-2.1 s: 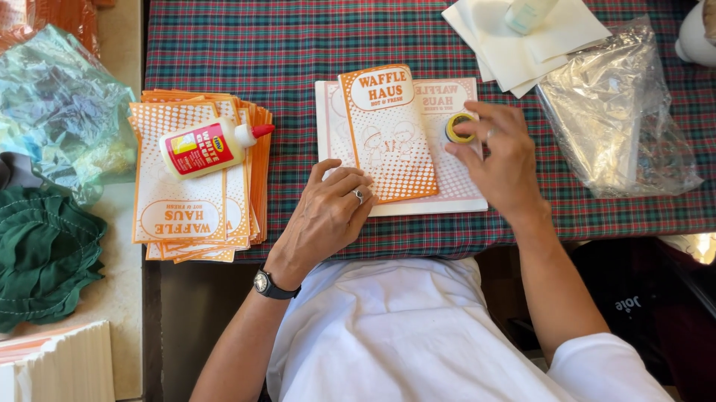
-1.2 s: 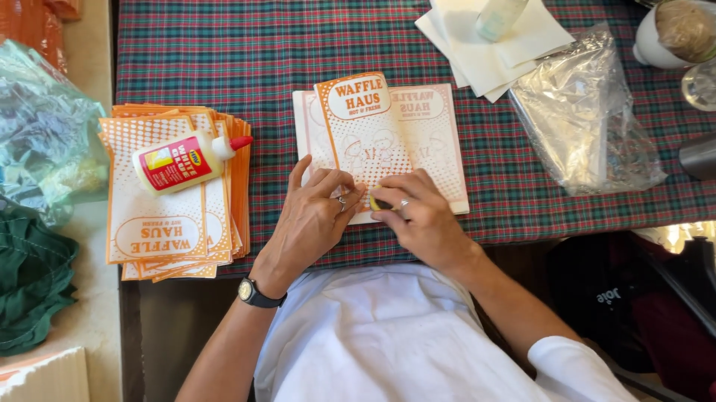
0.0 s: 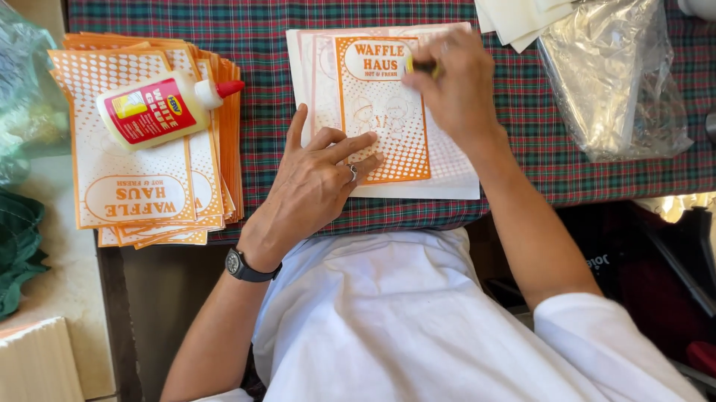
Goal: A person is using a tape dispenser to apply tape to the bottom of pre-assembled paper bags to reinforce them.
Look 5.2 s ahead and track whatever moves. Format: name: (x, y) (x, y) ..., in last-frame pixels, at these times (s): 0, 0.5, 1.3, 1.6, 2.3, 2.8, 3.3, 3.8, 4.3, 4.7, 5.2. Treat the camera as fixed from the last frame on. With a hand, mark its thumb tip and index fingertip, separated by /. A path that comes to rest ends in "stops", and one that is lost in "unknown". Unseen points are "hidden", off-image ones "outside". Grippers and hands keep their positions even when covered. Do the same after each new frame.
small yellow tape roll: (420, 65) (403, 160) (519, 129) (522, 121) hidden hidden hidden hidden hidden hidden hidden
folded orange Waffle Haus bag: (383, 109) (378, 105) (382, 100) (380, 104) (385, 186) (389, 201) (387, 169) (134, 156) (381, 166) (214, 153) (327, 164)
folded orange Waffle Haus bag: hidden hidden hidden hidden hidden hidden hidden hidden hidden (414, 161) (452, 172)
left hand: (369, 168)/(378, 162) (361, 169)/(378, 152) (382, 169)/(380, 146) (386, 180)/(378, 163) (297, 181)/(308, 172) (316, 166)/(330, 166) (290, 141)/(312, 145) (13, 166)/(52, 228) (287, 143)/(306, 157) (109, 151)/(132, 176) (221, 136)/(240, 160)
right hand: (401, 75)/(417, 64) (389, 173)/(398, 157) (503, 126)/(513, 116) (503, 127)/(522, 115) (430, 158)/(440, 112) (507, 128)/(444, 94) (448, 136)/(461, 114) (463, 120)/(446, 133) (449, 135)/(468, 118) (478, 111)/(482, 98) (447, 125)/(437, 104)

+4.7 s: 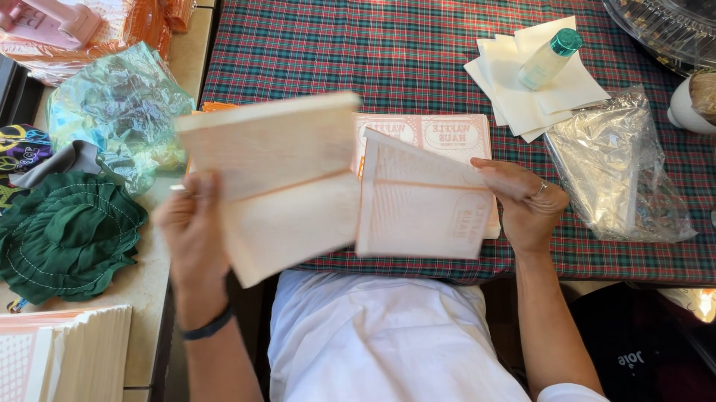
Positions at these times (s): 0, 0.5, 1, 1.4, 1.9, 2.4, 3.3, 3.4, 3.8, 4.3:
folded orange Waffle Haus bag: (277, 188) (359, 206) (320, 208) (203, 179) (310, 199) (399, 211) (314, 194) (380, 203) (410, 189) (408, 183)
folded orange Waffle Haus bag: (423, 199) (445, 202) (438, 198) (432, 195) (432, 195) hidden hidden hidden hidden hidden
folded orange Waffle Haus bag: hidden hidden hidden hidden hidden hidden (429, 199) (463, 215) (463, 215) hidden
folded plain white paper: hidden hidden (420, 206) (471, 163) (517, 125) stops
left hand: (210, 176)/(219, 195) (285, 175)/(294, 195) (282, 174)/(293, 192) (119, 183)/(138, 224) (243, 181)/(245, 201) (326, 179)/(337, 193) (233, 165)/(243, 185) (302, 162)/(310, 179) (358, 149)/(383, 151) (394, 160)/(394, 128)
right hand: (482, 179)/(485, 169) (456, 186)/(448, 169) (481, 181)/(484, 175) (539, 161)/(543, 149) (566, 160)/(550, 139) (458, 193)/(471, 176) (467, 193)/(459, 170) (464, 210)/(464, 167) (477, 179)/(464, 177) (419, 188)/(421, 152)

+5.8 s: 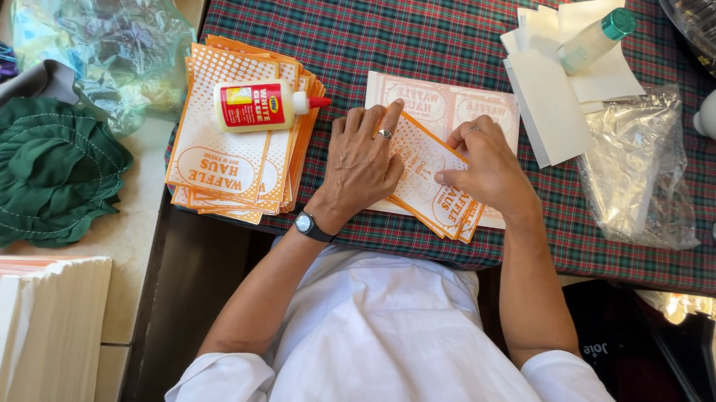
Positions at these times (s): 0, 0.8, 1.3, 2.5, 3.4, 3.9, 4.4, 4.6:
white glue bottle with red tip: (262, 105) (262, 105) (266, 135) (312, 124) stops
folded orange Waffle Haus bag: (425, 170) (363, 102) (184, 115) (277, 175) (278, 171) (282, 173) (276, 167) (274, 163)
left hand: (390, 160)/(402, 102) (317, 175)/(312, 160) (169, 191)/(165, 162) (287, 165)/(260, 146) (300, 175)/(273, 161) (302, 176)/(274, 162) (302, 179)/(279, 161) (292, 174)/(278, 162)
right hand: (441, 181)/(447, 151) (407, 139)/(417, 103) (291, 154)/(261, 120) (380, 99)/(363, 76) (381, 119)/(345, 97) (381, 109)/(351, 97) (405, 130)/(386, 111) (491, 161)/(492, 137)

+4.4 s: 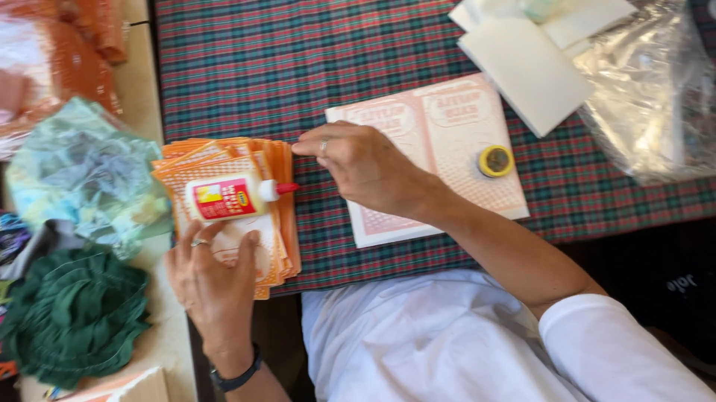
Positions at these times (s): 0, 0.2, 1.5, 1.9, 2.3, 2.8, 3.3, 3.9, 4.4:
folded orange Waffle Haus bag: (232, 227) (224, 227) (202, 232) stops
stack of unfolded printed bag sheets: (428, 159) (428, 159) (393, 159) (398, 160) stops
left hand: (252, 234)/(224, 225) (235, 236)/(216, 232) (362, 237)/(334, 196) (365, 243)/(328, 191) (361, 237)/(327, 192) (365, 189)/(311, 158) (422, 254)/(413, 188) (412, 245)/(373, 188) (343, 247)/(315, 198)
right hand: (323, 156)/(294, 148) (422, 152)/(414, 129) (483, 214)/(488, 176) (432, 171)/(435, 111) (363, 141)/(359, 94) (451, 163)/(473, 128) (401, 126)/(407, 84) (404, 116)/(410, 68) (469, 235)/(476, 182)

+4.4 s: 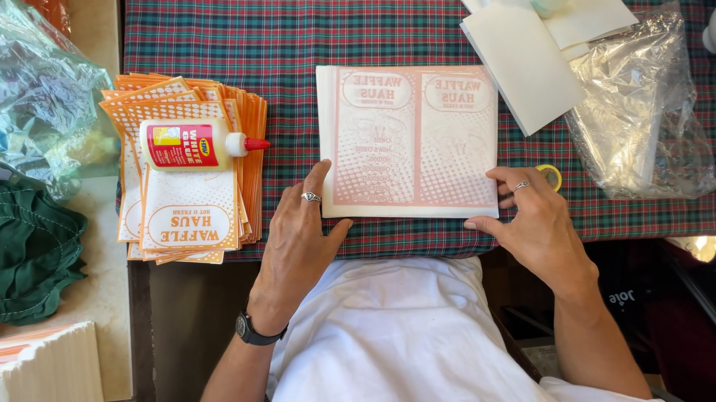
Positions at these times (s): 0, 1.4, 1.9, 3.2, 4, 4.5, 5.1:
left hand: (345, 221)/(326, 164) (395, 159)/(331, 84) (375, 221)/(327, 142) (358, 210)/(352, 195) (365, 214)/(348, 192) (354, 195)/(343, 192) (366, 214)/(348, 199)
right hand: (472, 228)/(489, 176) (466, 122)/(494, 95) (480, 211)/(497, 151) (485, 208)/(494, 189) (491, 190)/(492, 186) (482, 213)/(496, 186) (430, 195)/(430, 199)

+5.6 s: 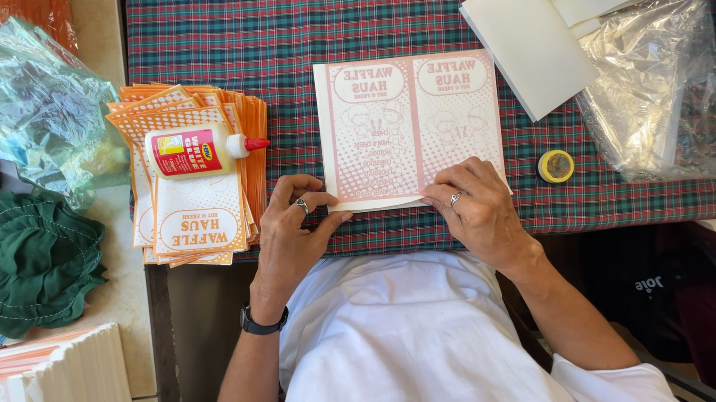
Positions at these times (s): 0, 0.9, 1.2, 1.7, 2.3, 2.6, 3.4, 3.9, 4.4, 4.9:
small yellow tape roll: (556, 166) (556, 166) (556, 166) (556, 166) (556, 166) (556, 166) (556, 166) (556, 166) (556, 166) (450, 194)
left hand: (348, 211)/(335, 204) (342, 193)/(334, 195) (340, 193)/(334, 197) (341, 193)/(358, 194) (395, 229)/(393, 194) (422, 252)/(421, 191) (420, 262)/(434, 186) (417, 258)/(436, 186) (411, 258)/(432, 183) (406, 256)/(426, 185)
right hand: (424, 191)/(424, 197) (426, 186)/(425, 182) (425, 185)/(424, 182) (428, 187)/(427, 182) (446, 187)/(447, 184) (457, 187)/(458, 183) (462, 187)/(475, 180) (478, 174)/(489, 171) (524, 163)/(515, 159) (436, 210)/(446, 196)

